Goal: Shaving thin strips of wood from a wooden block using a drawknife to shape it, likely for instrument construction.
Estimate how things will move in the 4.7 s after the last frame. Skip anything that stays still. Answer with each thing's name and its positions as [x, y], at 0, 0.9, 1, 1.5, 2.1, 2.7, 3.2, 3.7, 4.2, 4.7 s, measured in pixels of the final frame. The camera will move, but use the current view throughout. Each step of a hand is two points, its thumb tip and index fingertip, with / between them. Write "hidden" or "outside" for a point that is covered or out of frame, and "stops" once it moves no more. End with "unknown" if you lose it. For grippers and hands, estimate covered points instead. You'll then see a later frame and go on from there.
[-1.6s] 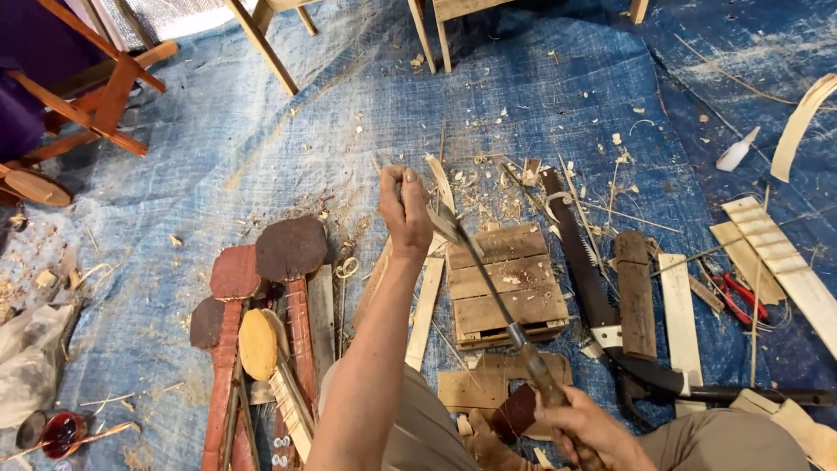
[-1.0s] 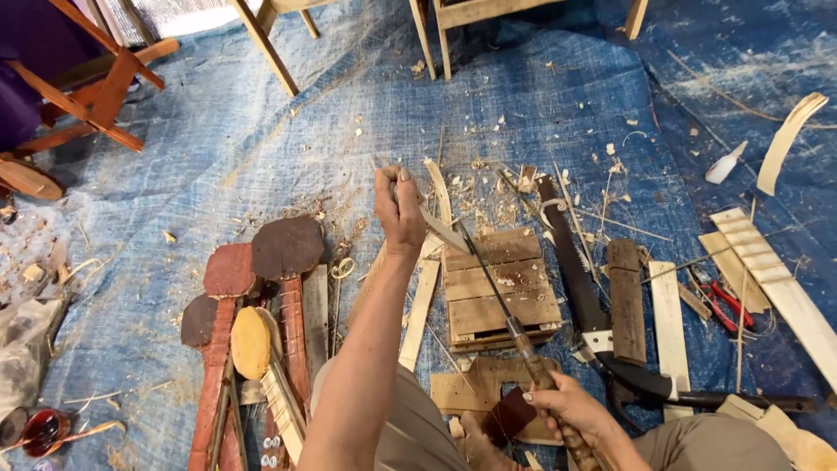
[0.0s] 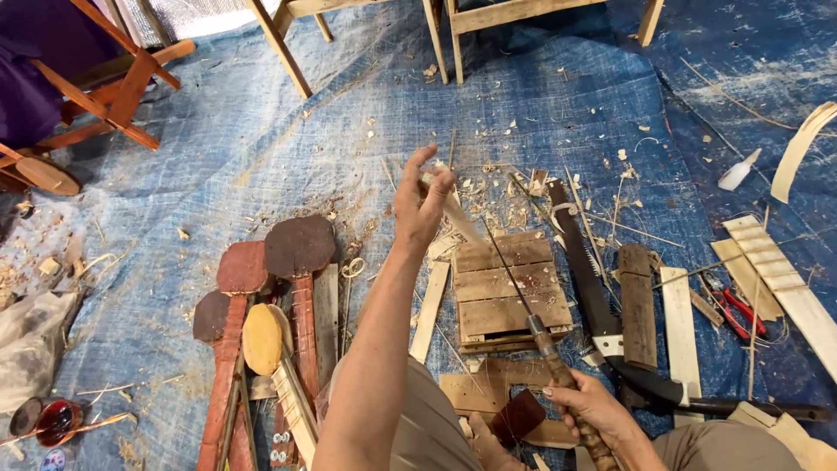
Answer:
long knife with wooden handle: [535, 323] [510, 320] [500, 320] [504, 325] [511, 327] [527, 329] [521, 324] [513, 329] [524, 318] [508, 328]
small pale carved wood piece: [455, 213] [454, 220] [451, 219] [445, 229] [445, 226] [445, 223] [447, 220] [453, 225] stops
left hand: [452, 176]/[430, 144] [425, 173]/[425, 174] [420, 174]/[422, 173] [403, 196]/[401, 197] [411, 196]/[409, 196] [422, 186]/[420, 186] [429, 182]/[424, 181] [432, 179]/[427, 179] [435, 183]/[430, 179] [431, 185]/[425, 184]
right hand: [548, 389]/[551, 388] [527, 399]/[531, 397] [524, 404]/[525, 398] [530, 411]/[530, 403] [531, 406]/[535, 406] [542, 404]/[547, 405] [539, 402]/[542, 399] [536, 416]/[535, 407] [539, 403]/[543, 400] [537, 425]/[535, 417]

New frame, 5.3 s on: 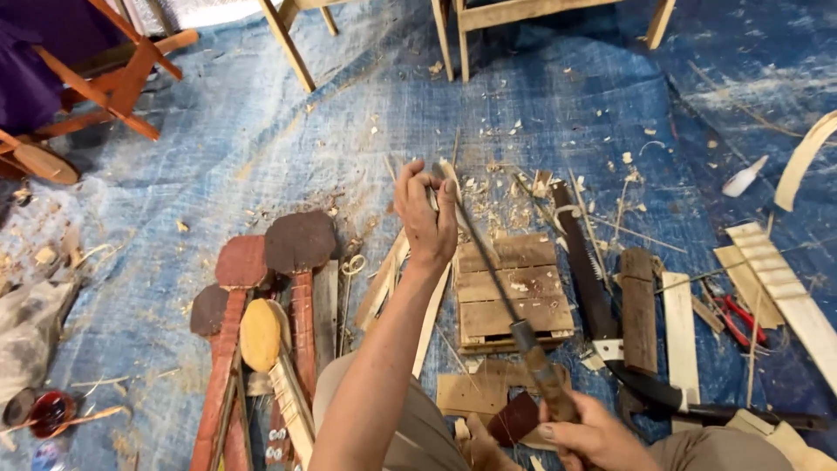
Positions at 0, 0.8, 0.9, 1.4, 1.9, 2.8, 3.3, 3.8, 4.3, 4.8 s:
left hand: [447, 186]/[440, 188] [454, 193]/[449, 187] [453, 191]/[449, 177] [447, 188]/[451, 171] [440, 192]/[443, 188] [440, 201]/[444, 190] [438, 200]/[439, 187] stops
right hand: [547, 426]/[541, 419] [549, 427]/[547, 424] [547, 436]/[545, 428] [545, 426]/[544, 418] [542, 420]/[543, 416] [549, 411]/[550, 409] [541, 411]/[545, 408] [542, 412]/[547, 411] [543, 411]/[548, 412] [548, 409]/[549, 407]

